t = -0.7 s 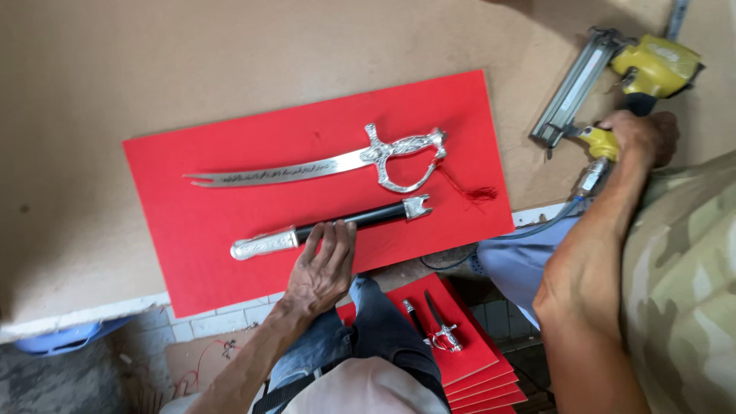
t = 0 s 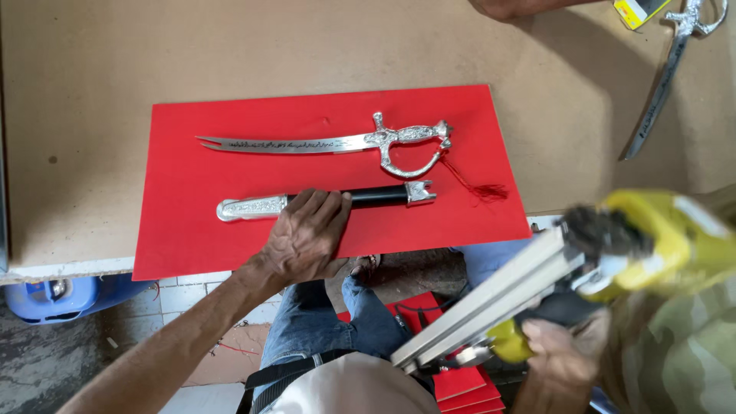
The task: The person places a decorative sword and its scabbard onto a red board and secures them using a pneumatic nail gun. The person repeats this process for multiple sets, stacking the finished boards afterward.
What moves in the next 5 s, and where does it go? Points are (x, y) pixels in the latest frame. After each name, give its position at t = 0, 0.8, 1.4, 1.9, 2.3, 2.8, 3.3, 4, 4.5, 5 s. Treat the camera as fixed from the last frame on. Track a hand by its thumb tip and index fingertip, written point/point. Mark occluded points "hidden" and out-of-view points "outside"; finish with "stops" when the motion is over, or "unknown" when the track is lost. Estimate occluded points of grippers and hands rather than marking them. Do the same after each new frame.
red board with mounted sword and scabbard: (328, 181) (379, 195) (387, 184) (394, 178) (409, 179) (379, 162) (351, 159) (322, 164) (354, 164) (351, 170)
yellow pneumatic nail gun: (581, 282) (390, 293) (376, 284) (369, 285) (360, 294) (409, 265) (409, 263) (473, 298) (355, 280) (332, 294)
left hand: (343, 242)/(342, 194) (389, 242)/(355, 207) (393, 245)/(359, 209) (393, 235)/(368, 199) (402, 236)/(376, 200) (376, 225)/(379, 160) (361, 219)/(353, 167) (293, 252)/(291, 205) (314, 254)/(307, 172) (308, 278)/(310, 192)
right hand: (552, 332)/(551, 291) (411, 304)/(407, 274) (398, 287)/(397, 264) (394, 293)/(394, 283) (392, 303)/(388, 277) (434, 268)/(434, 243) (433, 264)/(433, 240) (477, 308)/(479, 288) (371, 292)/(370, 276) (350, 291)/(352, 288)

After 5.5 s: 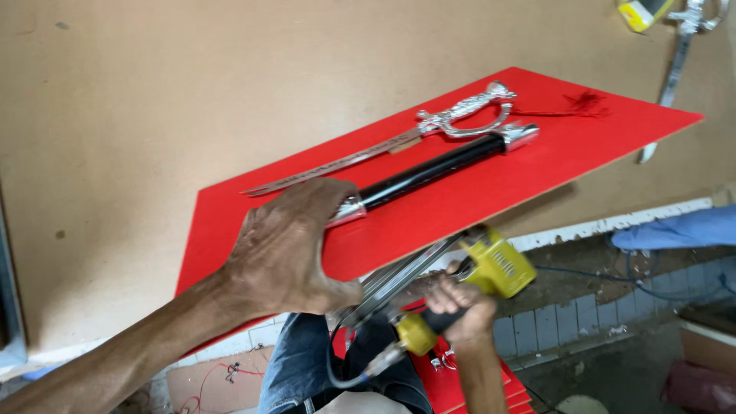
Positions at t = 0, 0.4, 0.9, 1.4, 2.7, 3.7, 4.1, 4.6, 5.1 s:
red board with mounted sword and scabbard: (391, 184) (333, 171) (360, 207) (667, 372) outside hidden hidden hidden hidden
yellow pneumatic nail gun: (443, 287) (588, 157) (618, 104) stops
left hand: (355, 290)/(347, 188) (280, 261)/(301, 178) (323, 295)/(334, 224) (550, 323)/(635, 333) (495, 335)/(511, 330) (500, 293)/(508, 273) (270, 121)/(244, 91) outside outside
right hand: (467, 295)/(456, 268) (600, 159)/(614, 154) (511, 200)/(513, 196) outside outside (622, 260)/(640, 248) (500, 79)/(521, 46) outside outside

